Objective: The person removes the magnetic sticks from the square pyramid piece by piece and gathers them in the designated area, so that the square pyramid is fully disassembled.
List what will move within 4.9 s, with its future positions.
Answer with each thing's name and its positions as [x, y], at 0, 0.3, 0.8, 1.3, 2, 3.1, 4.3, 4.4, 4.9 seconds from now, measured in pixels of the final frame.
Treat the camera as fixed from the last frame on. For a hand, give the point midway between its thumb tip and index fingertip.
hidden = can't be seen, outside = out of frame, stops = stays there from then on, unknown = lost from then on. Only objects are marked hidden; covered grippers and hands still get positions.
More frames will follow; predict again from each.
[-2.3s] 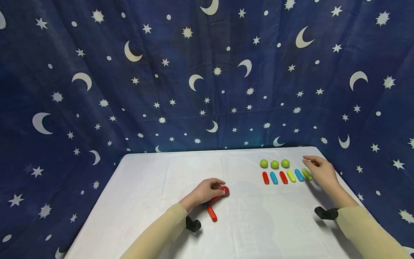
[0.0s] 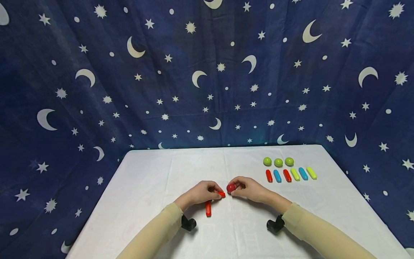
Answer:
red magnetic ball: [231, 188] [245, 175] [301, 155] [301, 158] [300, 161] [296, 159] stops
red magnetic stick: [221, 194] [221, 194] [220, 193] [220, 194] [220, 194] [218, 196] [230, 195] stops
blue magnetic ball: hidden hidden hidden hidden hidden [206, 194] [222, 191] stops
red magnetic stick: [208, 209] [208, 209] [208, 209] [208, 209] [208, 209] [208, 209] [217, 203] stops
left hand: [223, 197] [223, 197] [223, 197] [223, 197] [223, 198] [215, 193] [225, 191] stops
right hand: [232, 190] [247, 177] [303, 156] [306, 159] [305, 162] [312, 151] [230, 198] stops

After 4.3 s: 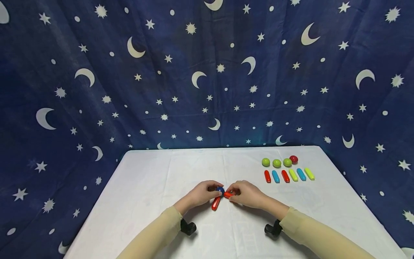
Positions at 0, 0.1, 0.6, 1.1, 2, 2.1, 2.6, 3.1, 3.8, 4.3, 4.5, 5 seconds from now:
red magnetic stick: [229, 195] [229, 195] [229, 195] [229, 195] [244, 186] [255, 179] [316, 166] [317, 171] stops
right hand: [229, 198] [229, 198] [229, 199] [229, 198] [245, 185] [257, 178] [319, 165] [322, 171] [322, 172] [325, 164] [312, 158] [244, 180]

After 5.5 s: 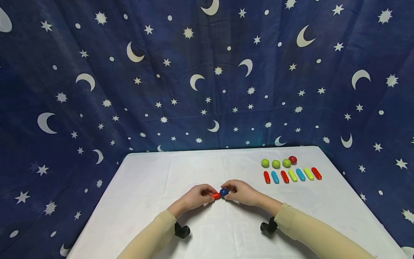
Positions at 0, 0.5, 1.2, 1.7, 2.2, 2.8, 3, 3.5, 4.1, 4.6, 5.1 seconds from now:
blue magnetic ball: [224, 193] [224, 193] [224, 190] [234, 181] [266, 162] [300, 152] [304, 153] [305, 158] stops
right hand: [224, 194] [224, 196] [225, 192] [236, 183] [269, 163] [303, 152] [307, 153] [311, 160] stops

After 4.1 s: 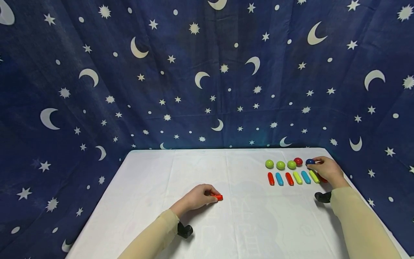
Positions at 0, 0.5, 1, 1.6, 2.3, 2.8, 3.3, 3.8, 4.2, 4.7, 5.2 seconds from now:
red magnetic stick: [218, 197] [218, 197] [218, 197] [218, 197] [218, 197] [218, 197] [218, 197] [219, 197] [234, 189] [251, 209] [249, 213]
left hand: [220, 200] [219, 200] [220, 200] [219, 200] [220, 200] [219, 200] [219, 200] [220, 200] [234, 194] [255, 195] [253, 210]
right hand: [317, 165] [317, 165] [317, 164] [316, 165] [318, 156] [300, 155] [273, 165] [265, 181] [272, 191] [279, 198] [276, 198]

